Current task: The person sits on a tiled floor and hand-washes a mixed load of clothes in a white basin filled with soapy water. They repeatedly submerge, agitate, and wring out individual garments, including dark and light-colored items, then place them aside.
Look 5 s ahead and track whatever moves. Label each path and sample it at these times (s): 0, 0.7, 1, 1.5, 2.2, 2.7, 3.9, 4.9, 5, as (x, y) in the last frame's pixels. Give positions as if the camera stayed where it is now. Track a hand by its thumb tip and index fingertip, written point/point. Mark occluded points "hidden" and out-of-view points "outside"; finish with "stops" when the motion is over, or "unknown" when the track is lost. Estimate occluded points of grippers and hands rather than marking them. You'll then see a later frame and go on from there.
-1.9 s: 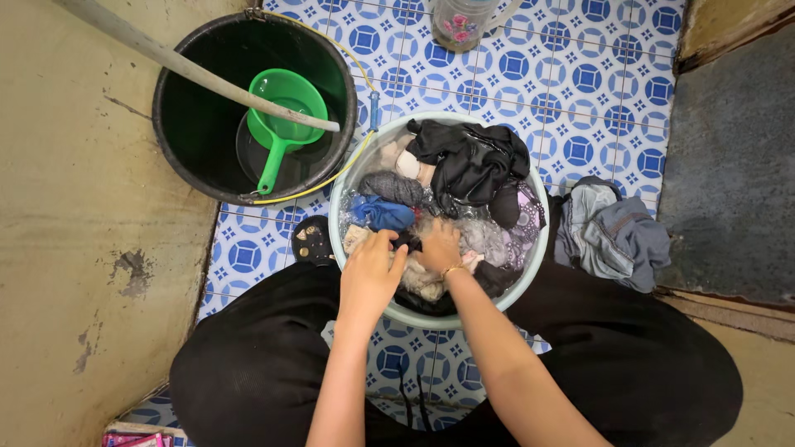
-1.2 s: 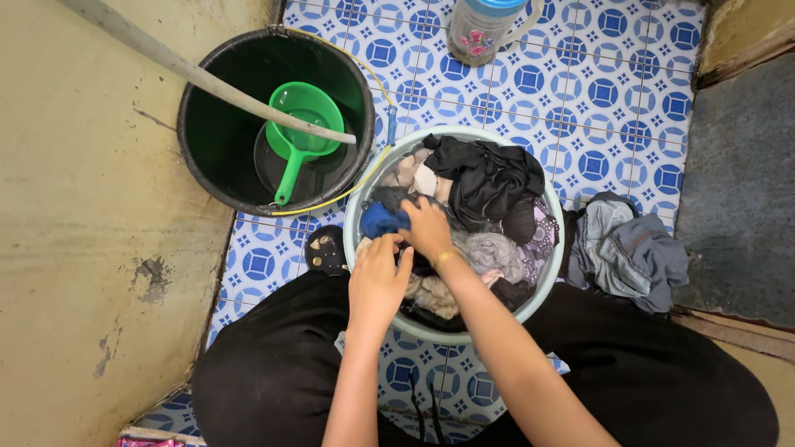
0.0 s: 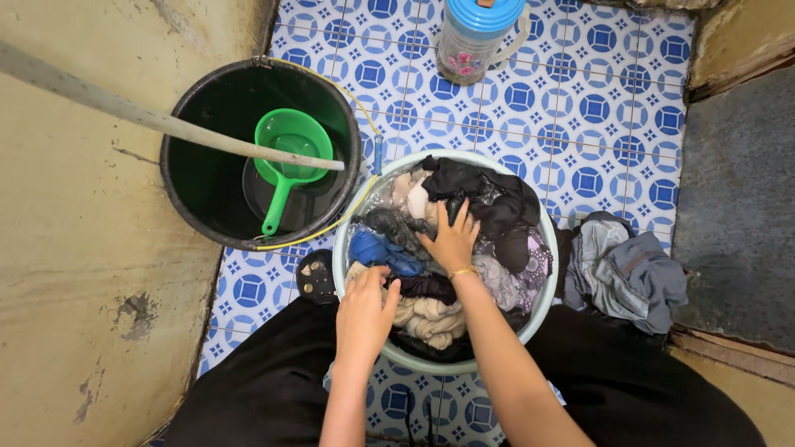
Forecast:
beige garment: (430, 320) (430, 320) (430, 320) (430, 320) (430, 320) (430, 320) (430, 320) (449, 351) (447, 380)
left hand: (397, 282)/(387, 273) (414, 288)/(404, 278) (420, 290)/(409, 280) (433, 287)/(422, 277) (444, 274)/(433, 265) (441, 285)/(431, 272) (428, 305)/(417, 295) (435, 334)/(427, 320) (437, 337)/(429, 322)
right hand: (419, 237)/(441, 200) (408, 285)/(425, 248) (417, 272)/(433, 239) (469, 224)/(498, 193) (466, 252)/(474, 243) (473, 262)/(500, 246) (411, 306)/(419, 276) (427, 330)/(424, 309) (439, 327)/(435, 317)

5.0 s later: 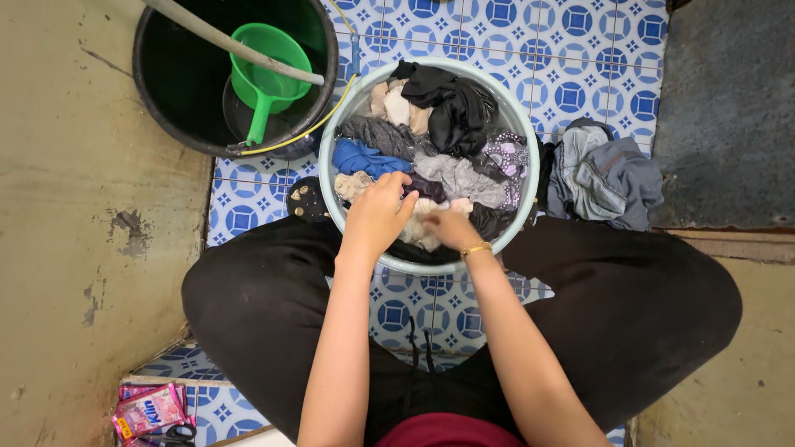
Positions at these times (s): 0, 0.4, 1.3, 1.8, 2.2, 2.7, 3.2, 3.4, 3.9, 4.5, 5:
large black garment: (422, 255) (423, 248) (438, 234) (449, 213) (457, 195) (499, 160) (483, 143) (451, 169) (444, 160) (436, 89) (444, 103)
beige garment: (424, 223) (446, 229) (446, 229) (446, 229) (446, 229) (446, 229) (446, 229) (446, 229) (446, 229) (446, 229) (417, 235)
left hand: (416, 193)/(408, 183) (423, 198)/(415, 187) (425, 232)/(418, 207) (444, 205)/(429, 178) (465, 201)/(455, 179) (473, 258)/(448, 178) (461, 196)/(439, 151) (451, 191)/(431, 140) (448, 174)/(424, 125) (423, 146)/(406, 123) (429, 172)/(432, 158)
right hand: (424, 227)/(421, 220) (415, 254)/(421, 234) (448, 214)/(456, 207) (452, 226)/(469, 173) (442, 213)/(476, 176) (496, 175)/(519, 155) (511, 139)/(515, 125) (481, 169)/(509, 158) (429, 188)/(439, 157) (443, 101)/(455, 77) (414, 242)/(439, 211)

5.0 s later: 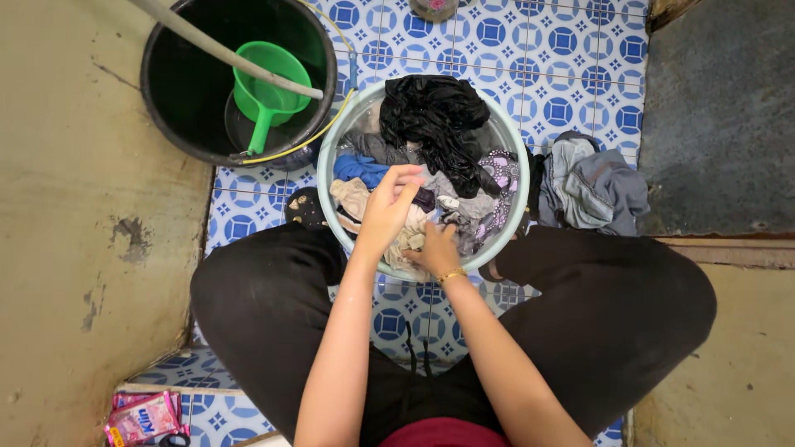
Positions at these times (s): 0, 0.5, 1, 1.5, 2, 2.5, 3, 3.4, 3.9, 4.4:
dark grey heathered garment: (376, 148) (376, 148) (376, 148) (376, 148) (376, 148) (376, 148) (362, 146) (380, 158) (431, 174) (399, 177)
beige garment: (407, 243) (425, 235) (398, 228) (376, 218) (395, 234) (415, 247) stops
left hand: (417, 183)/(420, 170) (380, 183)/(382, 174) (352, 168)/(358, 157) (355, 167)/(358, 157) (357, 163)/(361, 155) (362, 164)/(363, 154) (361, 164)/(362, 154) (362, 163)/(362, 157) (377, 182)/(371, 163) (376, 179)/(370, 169)
right hand: (406, 253)/(430, 223) (455, 217)/(459, 208) (407, 255)/(408, 214) (367, 220)/(373, 186) (414, 247)/(413, 228) (398, 224)/(408, 228) (371, 160)/(390, 157) (413, 160)/(407, 166) (493, 163)/(478, 145) (421, 191)/(438, 167)

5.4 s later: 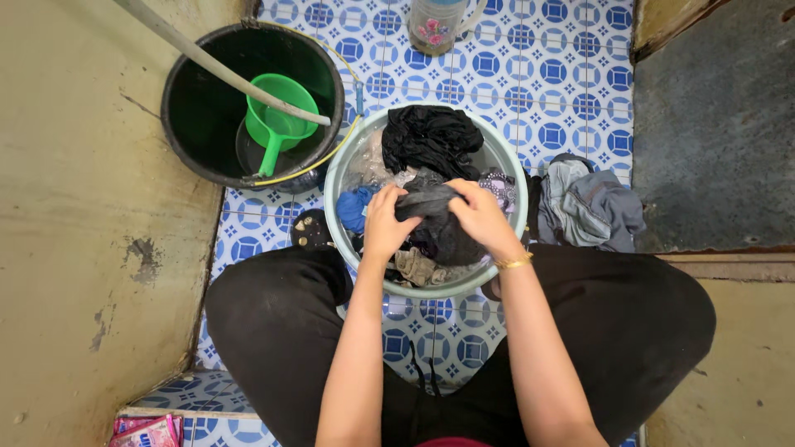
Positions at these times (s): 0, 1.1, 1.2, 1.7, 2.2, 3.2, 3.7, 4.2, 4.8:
dark grey heathered garment: (435, 217) (470, 201) (458, 208) (445, 228) (442, 226) (438, 227) (429, 224) (439, 223) (431, 223)
left hand: (420, 219)/(404, 192) (418, 208)/(410, 196) (419, 208)/(405, 192) (419, 205)/(403, 193) (407, 268)/(396, 228) (403, 210)/(415, 222) (405, 226)/(393, 236) (420, 229)/(407, 227) (414, 220)/(427, 233)
right hand: (453, 204)/(443, 193) (514, 206)/(529, 177) (494, 212)/(506, 174) (456, 240)/(461, 220) (418, 267)/(422, 236) (396, 249)/(409, 233) (421, 241)/(435, 226) (429, 251)/(426, 233) (427, 216)/(432, 227)

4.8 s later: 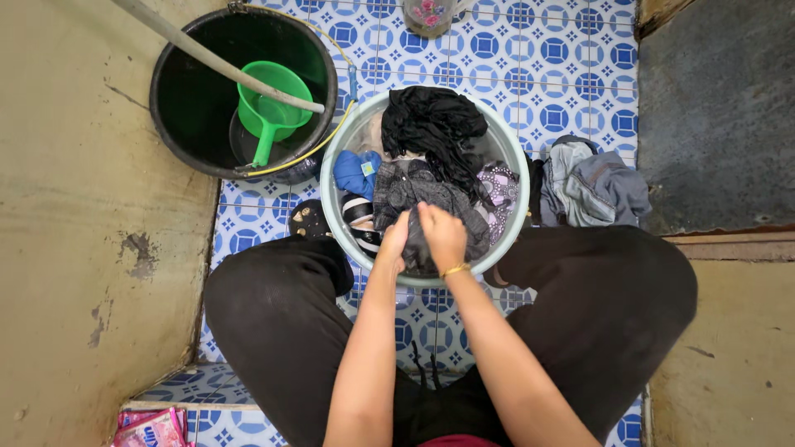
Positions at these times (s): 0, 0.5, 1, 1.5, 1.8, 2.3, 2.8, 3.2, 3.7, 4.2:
left hand: (410, 209)/(423, 222) (407, 225)/(389, 218) (391, 206)/(405, 215) (398, 203)/(405, 212) (397, 222)/(383, 219) (391, 207)/(404, 214) (409, 212)/(391, 194) (421, 214)/(409, 194) (390, 195)/(372, 188) (395, 224)/(386, 208)
right hand: (422, 204)/(428, 216) (415, 251)/(418, 234) (385, 223)/(399, 220) (419, 204)/(425, 210) (408, 245)/(414, 225) (384, 219)/(398, 223) (428, 194)/(440, 198) (418, 203)/(434, 179) (440, 203)/(454, 179) (412, 254)/(413, 227)

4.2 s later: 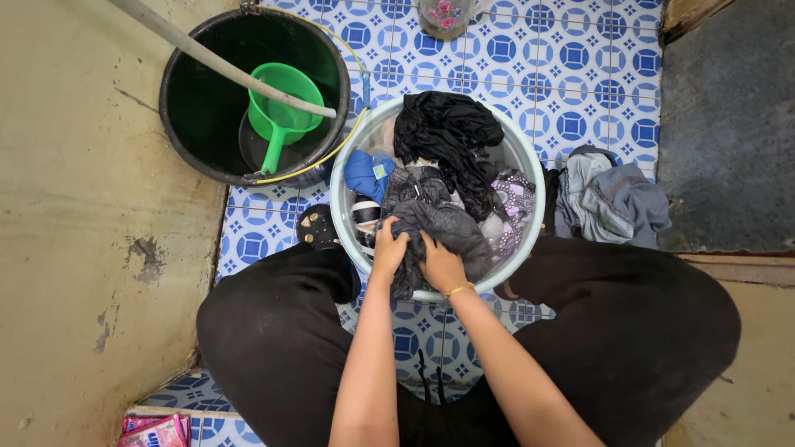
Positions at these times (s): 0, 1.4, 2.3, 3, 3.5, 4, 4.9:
left hand: (405, 237)/(396, 220) (429, 251)/(424, 220) (410, 239)/(385, 210) (403, 213)/(403, 213) (431, 217)/(433, 217) (414, 220)/(406, 213) (434, 217)/(430, 213)
right hand: (421, 268)/(423, 241) (423, 240)/(443, 211) (423, 255)/(420, 223) (418, 226)/(423, 219) (449, 207)/(454, 210) (435, 251)/(433, 221) (450, 204)/(461, 207)

